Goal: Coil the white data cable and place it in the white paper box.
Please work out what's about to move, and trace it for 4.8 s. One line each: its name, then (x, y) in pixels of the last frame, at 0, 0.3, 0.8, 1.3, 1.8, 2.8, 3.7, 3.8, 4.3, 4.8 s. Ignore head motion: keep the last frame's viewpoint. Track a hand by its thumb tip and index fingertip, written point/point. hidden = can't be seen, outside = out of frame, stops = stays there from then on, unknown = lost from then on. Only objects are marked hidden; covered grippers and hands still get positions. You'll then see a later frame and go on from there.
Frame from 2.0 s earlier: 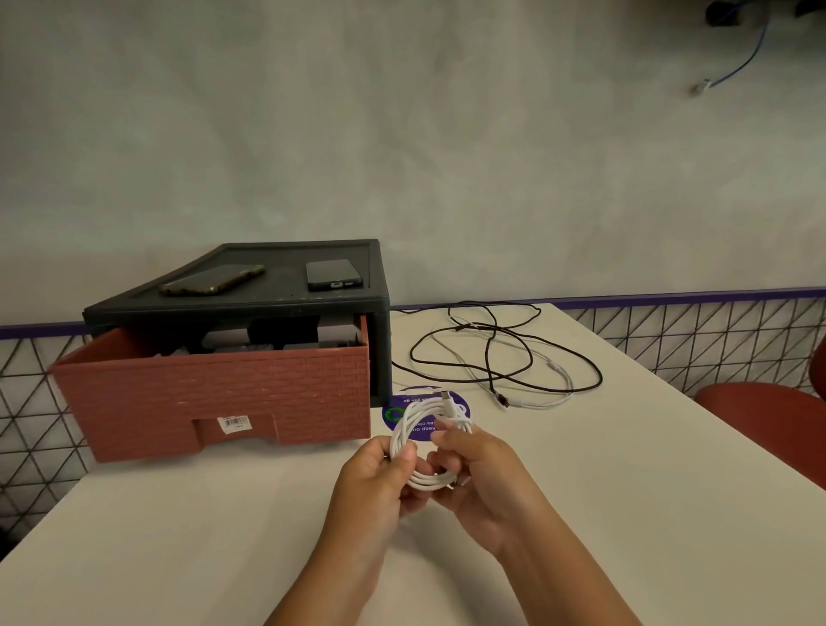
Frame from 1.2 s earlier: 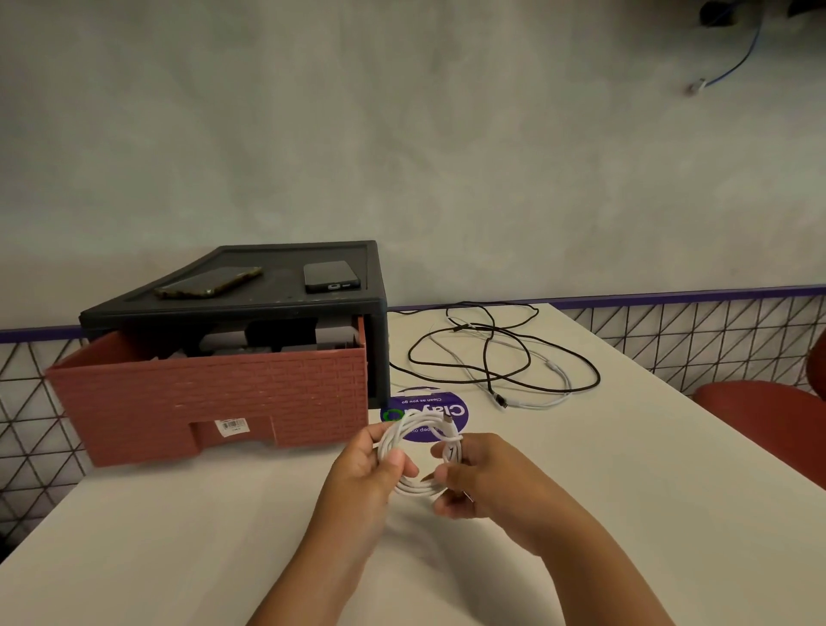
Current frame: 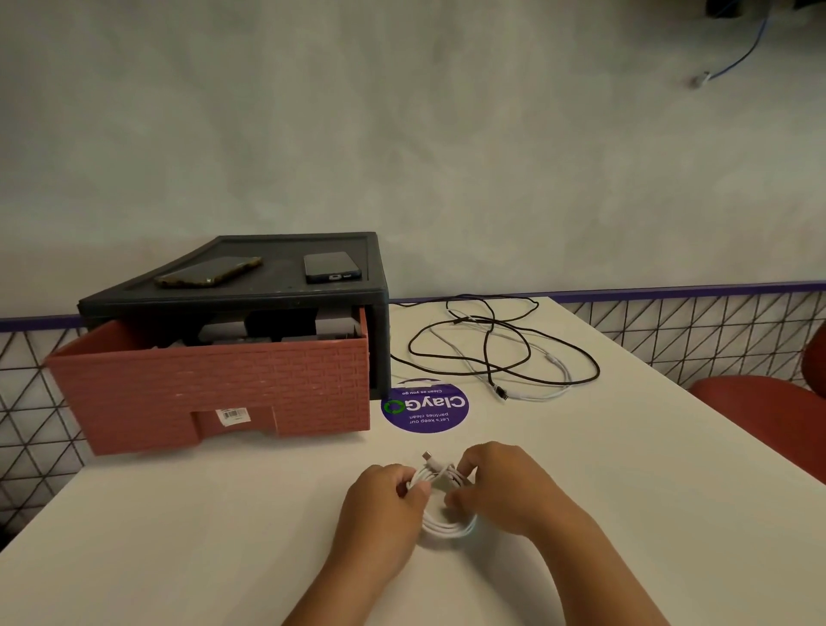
red plastic drawer: (217, 387) (217, 387) (217, 387) (217, 387) (217, 387) (217, 387) (226, 394) (221, 403) (164, 496) (157, 541)
left hand: (422, 468)/(426, 475) (422, 476)/(420, 480) (409, 479)/(413, 465) (413, 475)/(415, 465) (411, 471)/(410, 458) (294, 414)/(279, 415) (196, 370)/(238, 399) (187, 379)/(234, 405) (98, 475)/(187, 491) (152, 577)/outside
right hand: (443, 492)/(450, 473) (434, 478)/(444, 470) (443, 481)/(442, 456) (457, 468)/(446, 449) (459, 459)/(448, 446) (433, 434)/(439, 413) (377, 292)/(364, 288) (379, 293)/(365, 287) (367, 310)/(362, 289) (338, 361)/(345, 330)

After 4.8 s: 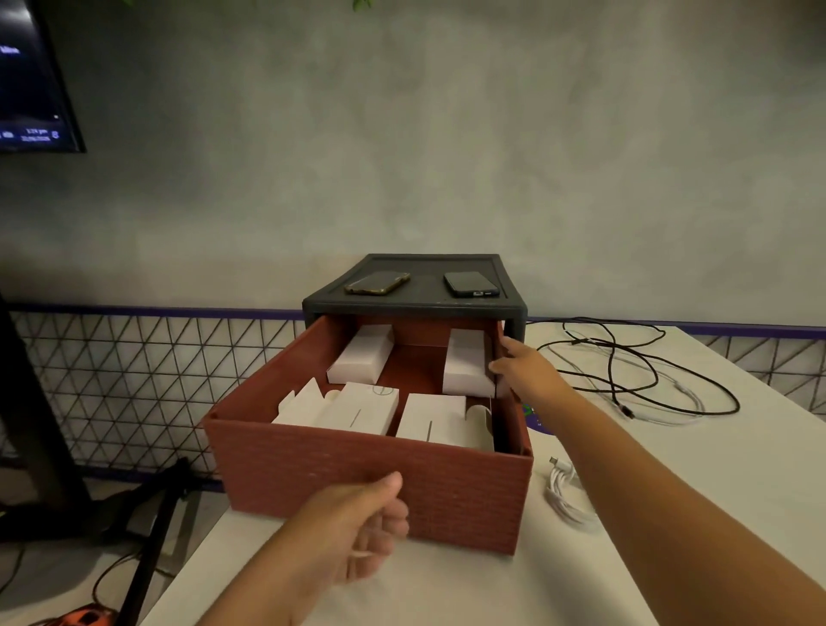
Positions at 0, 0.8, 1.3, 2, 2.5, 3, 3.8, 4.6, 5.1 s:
red plastic drawer: (368, 467) (368, 467) (374, 468) (322, 384) (371, 370) (392, 355) (401, 355) stops
white paper box: (436, 422) (443, 424) (448, 400) (421, 373) (426, 426) (434, 407) (499, 407) (464, 428) (445, 414)
left hand: (400, 478)/(410, 520) (445, 415)/(410, 401) (437, 388)/(424, 400) (388, 357)/(408, 352) (396, 399)/(413, 385) (416, 419)/(418, 393) (452, 424)/(434, 388) (414, 444)/(420, 373) (406, 440)/(392, 368)
right hand: (491, 362)/(494, 338) (500, 437)/(507, 417) (480, 444)/(510, 451) (496, 381)/(507, 381) (491, 360)/(505, 358) (485, 342)/(496, 336) (557, 415)/(548, 392) (547, 476)/(548, 464) (572, 518)/(568, 496)

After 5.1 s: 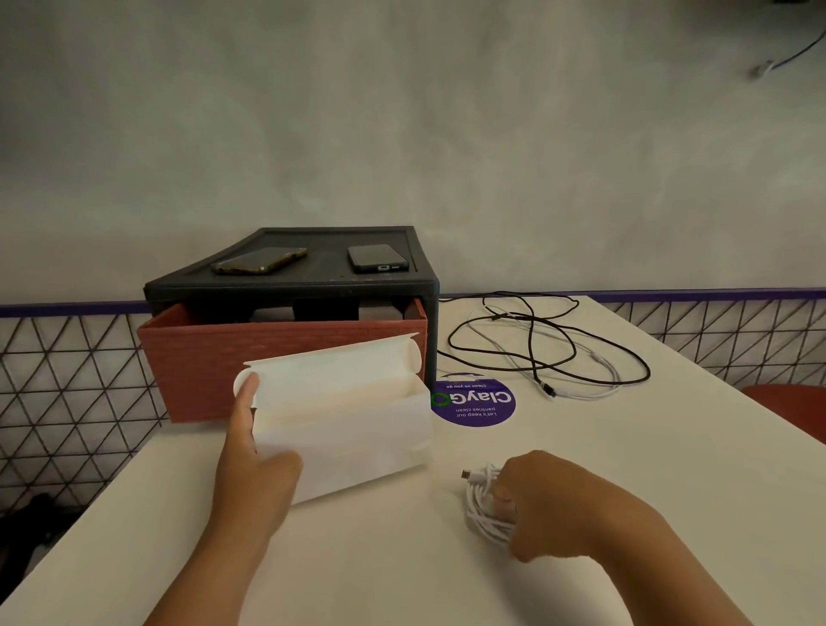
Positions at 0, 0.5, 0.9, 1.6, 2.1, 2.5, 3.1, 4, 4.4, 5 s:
white data cable: (490, 505) (462, 423) (459, 409) (397, 411) (372, 397) (355, 387) stops
white paper box: (339, 421) (359, 421) (409, 446) (352, 429) (315, 406) stops
gray-white data cable: (581, 368) (581, 368) (581, 368) (581, 368) (581, 368) (581, 368) (591, 368) (706, 452) (739, 461) hidden
left hand: (287, 463)/(265, 368) (312, 461)/(285, 365) (346, 480)/(346, 370) (287, 464)/(278, 368) (297, 447)/(248, 382) (327, 453)/(273, 405) (523, 431)/(523, 400) (551, 383)/(545, 384) (566, 385)/(551, 361) unknown
right hand: (496, 532)/(492, 501) (466, 425)/(456, 425) (478, 405)/(457, 397) (416, 447)/(394, 410) (368, 411)/(355, 373) (445, 396)/(436, 385) (570, 400)/(568, 389) (739, 512)/(717, 520) (774, 524)/(777, 513) unknown

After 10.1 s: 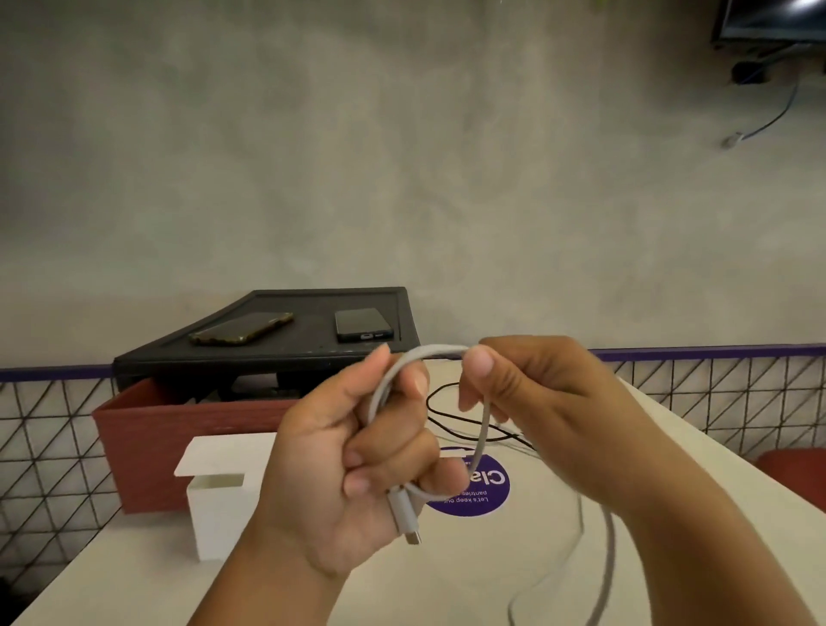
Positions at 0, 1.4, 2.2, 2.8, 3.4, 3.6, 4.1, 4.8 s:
gray-white data cable: (429, 419) (436, 394) (331, 344) (333, 347) (342, 353) (343, 358) (401, 390) (367, 388)
left hand: (402, 338)/(462, 370) (396, 415)/(417, 378) (292, 336)/(348, 317) (295, 342)/(352, 315) (306, 353)/(365, 328) (311, 356)/(365, 336) (373, 373)/(419, 334) (348, 347)/(380, 327)
right hand: (444, 342)/(460, 402) (468, 329)/(481, 391) (613, 373)/(581, 337) (584, 348)/(587, 365) (615, 373)/(625, 314) (656, 385)/(665, 334) (635, 437)/(609, 400) (419, 473)/(395, 455)

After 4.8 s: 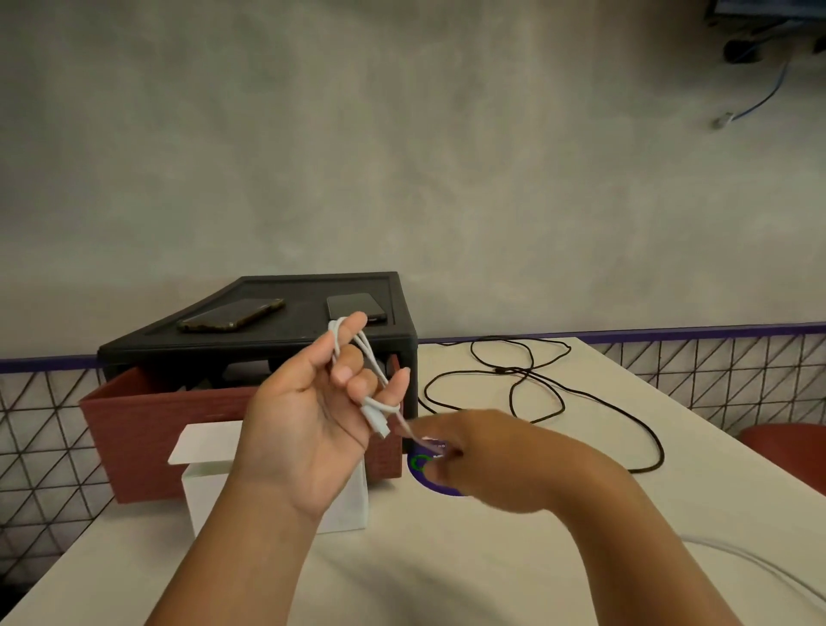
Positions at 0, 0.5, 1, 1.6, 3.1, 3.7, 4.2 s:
gray-white data cable: (364, 372) (414, 391) (455, 448) (445, 421) (443, 392) (391, 376) (371, 345)
left hand: (344, 330)/(376, 309) (444, 393)/(466, 357) (460, 387)/(463, 433) (418, 362)/(438, 395) (455, 369)/(462, 426) (354, 319)/(361, 375) (312, 312)/(337, 354)
right hand: (417, 454)/(393, 437) (443, 454)/(454, 473) (458, 416)/(467, 383) (443, 301)/(470, 361) (438, 416)/(443, 430) (497, 340)/(484, 361) (507, 334)/(496, 349)

